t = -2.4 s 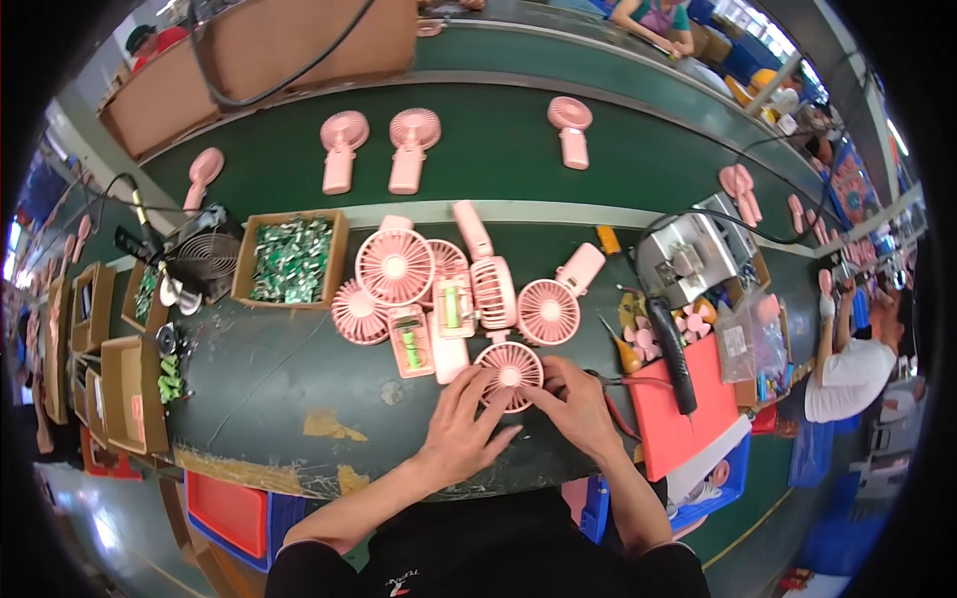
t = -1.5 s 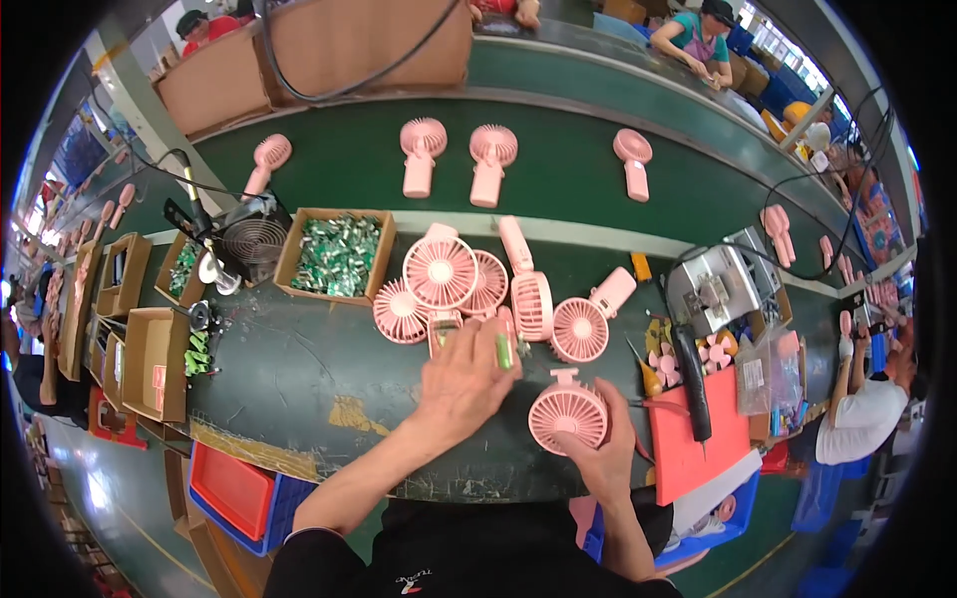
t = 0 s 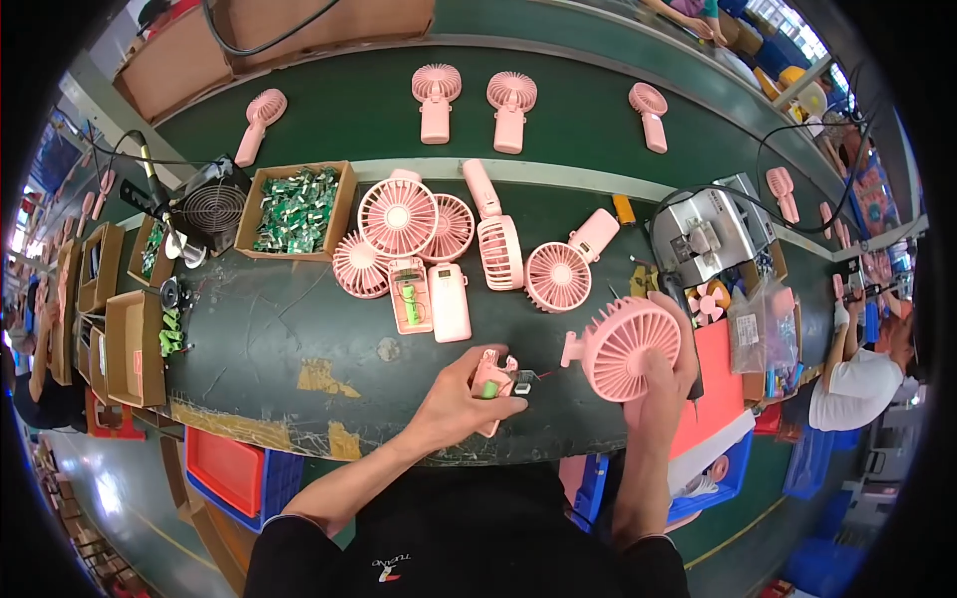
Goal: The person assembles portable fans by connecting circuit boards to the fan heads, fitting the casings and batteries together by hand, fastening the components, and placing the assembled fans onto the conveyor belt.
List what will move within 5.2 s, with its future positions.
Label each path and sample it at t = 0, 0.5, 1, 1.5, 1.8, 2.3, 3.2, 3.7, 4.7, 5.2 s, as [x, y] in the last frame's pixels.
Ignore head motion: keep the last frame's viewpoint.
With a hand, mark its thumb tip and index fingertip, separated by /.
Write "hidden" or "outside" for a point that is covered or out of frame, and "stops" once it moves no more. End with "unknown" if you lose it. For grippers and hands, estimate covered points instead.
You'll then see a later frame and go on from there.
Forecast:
round pink fan head: [630, 348] [625, 339] [565, 383] [546, 345] [534, 347] [517, 351] [529, 352] [531, 353] stops
pink handle casing with battery and circuit board: [490, 390] [478, 381] [491, 378] [485, 411] [473, 422] [470, 433] [496, 439] [499, 438] [508, 440] [513, 443]
left hand: [520, 401]/[501, 349] [497, 369]/[501, 358] [514, 387]/[519, 374] [511, 403]/[507, 403] [501, 384]/[503, 404] [497, 387]/[501, 408] [506, 399]/[518, 398] [509, 382]/[522, 405] [516, 429]/[523, 413] [511, 438]/[528, 409]
right hand: [642, 354]/[657, 297] [635, 333]/[642, 299] [564, 384]/[570, 327] [552, 326]/[541, 298] [533, 323]/[523, 310] [557, 384]/[561, 363] [526, 404]/[539, 389] [531, 413]/[540, 399] [525, 421]/[531, 414] [529, 428]/[530, 419]

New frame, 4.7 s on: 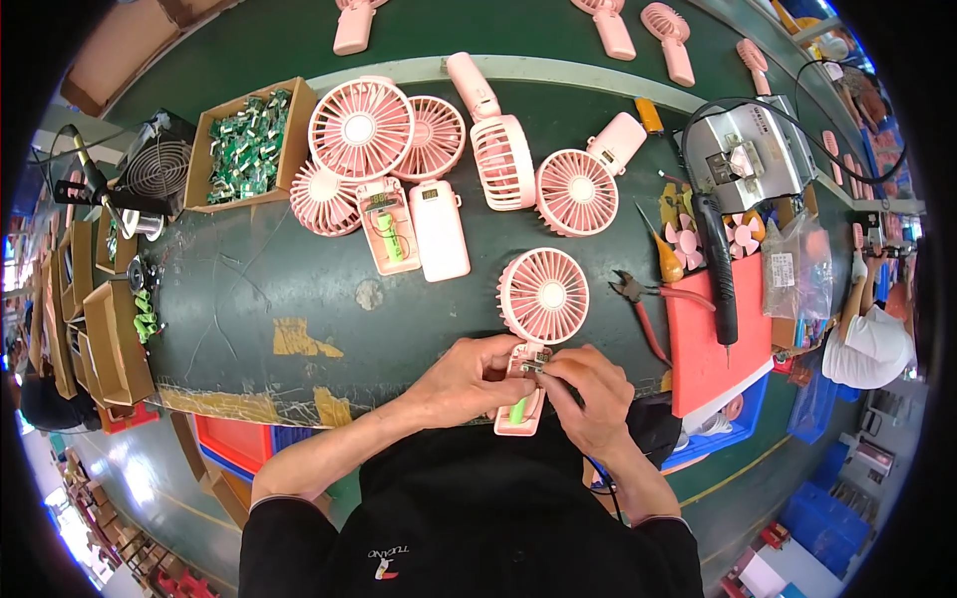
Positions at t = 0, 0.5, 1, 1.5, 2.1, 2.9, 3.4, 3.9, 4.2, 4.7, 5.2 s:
round pink fan head: [544, 295] [548, 296] [547, 297] [537, 290] [532, 281] [528, 286] [526, 289] [517, 280] [510, 293] [513, 303] [495, 304]
left hand: [532, 384]/[540, 362] [526, 393]/[545, 356] [523, 390]/[542, 355] [525, 363]/[536, 362] [524, 354]/[532, 359] [521, 354]/[527, 355] [516, 351]/[524, 356] [525, 350]/[528, 358] [520, 360]/[524, 360] stops
right hand: [542, 374]/[550, 367] [547, 380]/[549, 373] [552, 391]/[543, 371] [543, 373]/[546, 362] [541, 355]/[541, 348] [537, 358]/[531, 350] [534, 354]/[532, 354] [550, 358]/[539, 352] [546, 361]/[542, 357] [544, 365]/[549, 361] [545, 358]/[552, 348]

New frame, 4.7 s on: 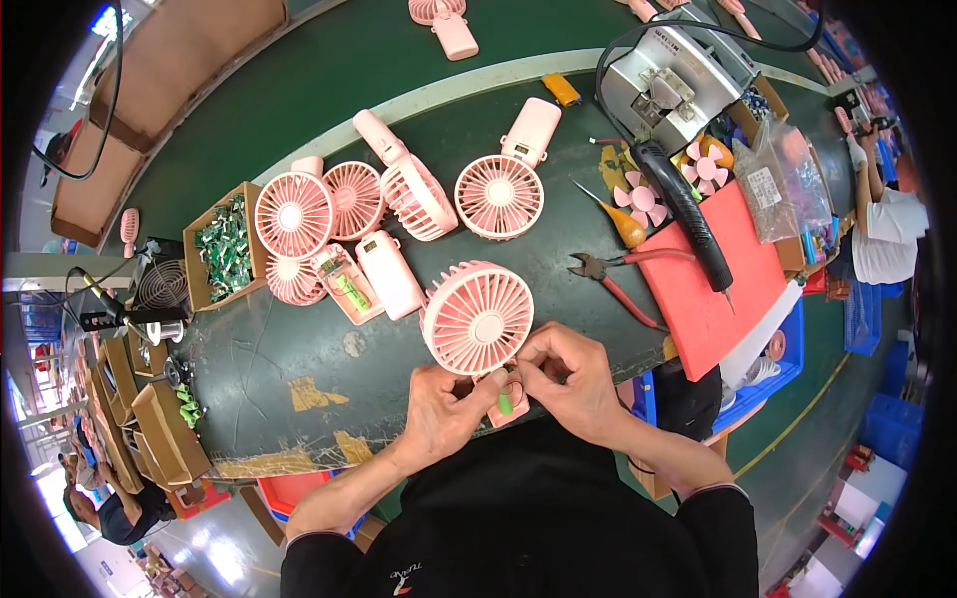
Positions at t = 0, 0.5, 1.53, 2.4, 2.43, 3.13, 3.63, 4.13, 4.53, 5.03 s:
round pink fan head: [477, 317] [457, 323] [428, 339] [427, 276] [426, 275] [446, 268] [429, 281] [428, 285] [439, 285] [421, 295]
pink handle casing with battery and circuit board: [505, 398] [502, 388] [505, 327] [511, 343] [512, 345] [515, 356] [509, 344] [507, 349] [513, 354] [504, 371]
left hand: [496, 375]/[501, 373] [494, 371]/[493, 370] [485, 342]/[479, 318] [487, 332]/[492, 307] [485, 331]/[490, 305] [492, 328]/[505, 313] [486, 330]/[495, 306] [486, 331]/[502, 314] [493, 336]/[503, 320] [470, 350]/[487, 336]
right hand: [523, 367]/[526, 362] [517, 360]/[515, 350] [501, 365]/[500, 323] [541, 332]/[538, 315] [540, 328]/[536, 311] [519, 323]/[520, 320] [530, 336]/[536, 330] [529, 336]/[525, 332] [529, 349]/[517, 335] [537, 345]/[526, 331]

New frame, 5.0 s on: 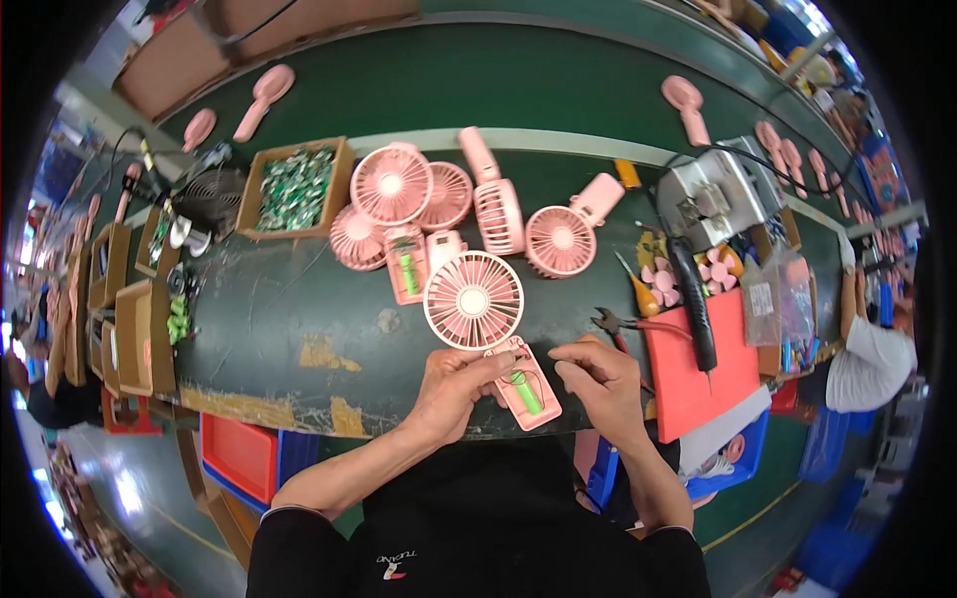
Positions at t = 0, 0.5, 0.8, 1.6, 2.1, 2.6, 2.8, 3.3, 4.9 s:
round pink fan head: [474, 299] [347, 344] [342, 340] [343, 337] [339, 330] [338, 330] [349, 326] [352, 317] [329, 317]
pink handle casing with battery and circuit board: [523, 386] [420, 397] [412, 398] [409, 399] [401, 395] [401, 395] [412, 389] [416, 373] [371, 379]
pink handle cover: hidden hidden hidden hidden hidden hidden hidden [141, 365] [379, 435]
left hand: [502, 358]/[516, 353] [391, 375]/[407, 372] [381, 372]/[403, 371] [387, 384]/[404, 370] [381, 389]/[402, 372] [390, 390]/[402, 378] [400, 383]/[412, 366] [175, 344]/[177, 334] [374, 443]/[367, 398]
right hand: [557, 371]/[551, 357] [426, 379]/[425, 366] [398, 369]/[403, 364] [402, 372]/[405, 370] [398, 369]/[402, 366] [396, 370]/[401, 368] [402, 363]/[409, 363] [411, 346]/[414, 343] [417, 457]/[409, 412]

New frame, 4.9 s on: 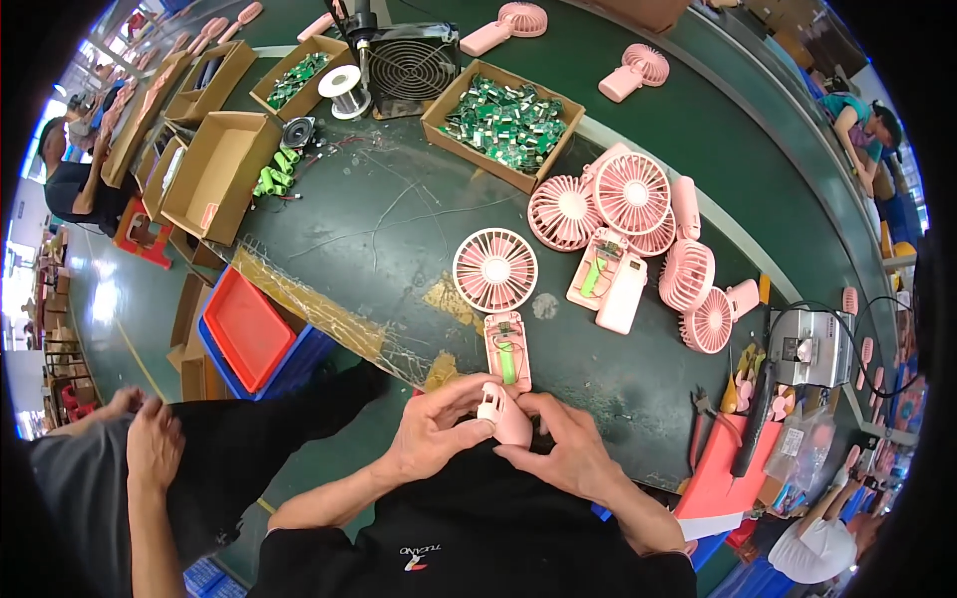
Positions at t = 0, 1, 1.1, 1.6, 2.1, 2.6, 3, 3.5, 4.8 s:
round pink fan head: [495, 269] [497, 271] [492, 283] [492, 278] [501, 279] [504, 280] [510, 275] [514, 272] [470, 269]
pink handle casing with battery and circuit board: [507, 353] [525, 355] [531, 362] [537, 357] [527, 350] hidden hidden hidden hidden
pink handle cover: [505, 417] [563, 324] [569, 338] [579, 351] [549, 351] [544, 355] [550, 353] [550, 358] [511, 351]
left hand: [481, 419]/[487, 367] [520, 322]/[529, 324] [523, 329]/[531, 330] [511, 313]/[533, 319] [506, 306]/[533, 318] [534, 318]/[547, 320] [536, 310]/[546, 313] [546, 304]/[555, 308] [514, 301]/[525, 305]
right hand: [506, 445]/[521, 400] [557, 347]/[564, 326] [566, 358]/[578, 333] [574, 374]/[596, 344] [549, 375]/[570, 338] [548, 370]/[574, 353] [551, 366]/[576, 352] [554, 358]/[580, 346] [517, 343]/[546, 328]

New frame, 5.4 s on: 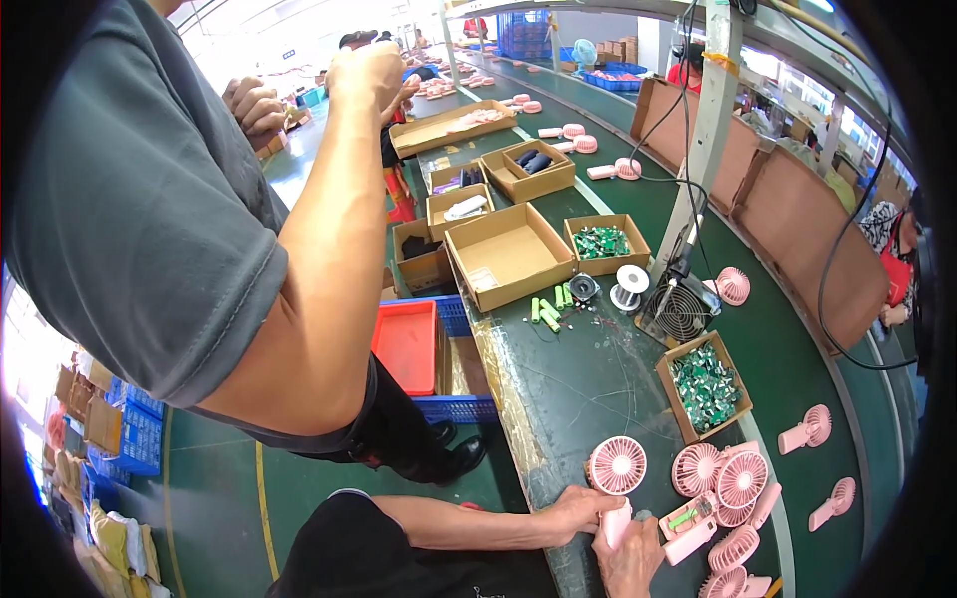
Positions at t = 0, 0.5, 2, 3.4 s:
round pink fan head: [616, 465] [610, 455] [627, 467] [672, 511]
pink handle cover: [615, 523] [607, 516] [621, 524] [635, 560]
left hand: [622, 499]/[623, 508] [610, 494]/[614, 502] [627, 502]/[627, 510] [644, 541]/[649, 540]
right hand: [609, 528]/[634, 527] [600, 528]/[620, 529] [608, 535]/[630, 532] [601, 553]/[614, 537]

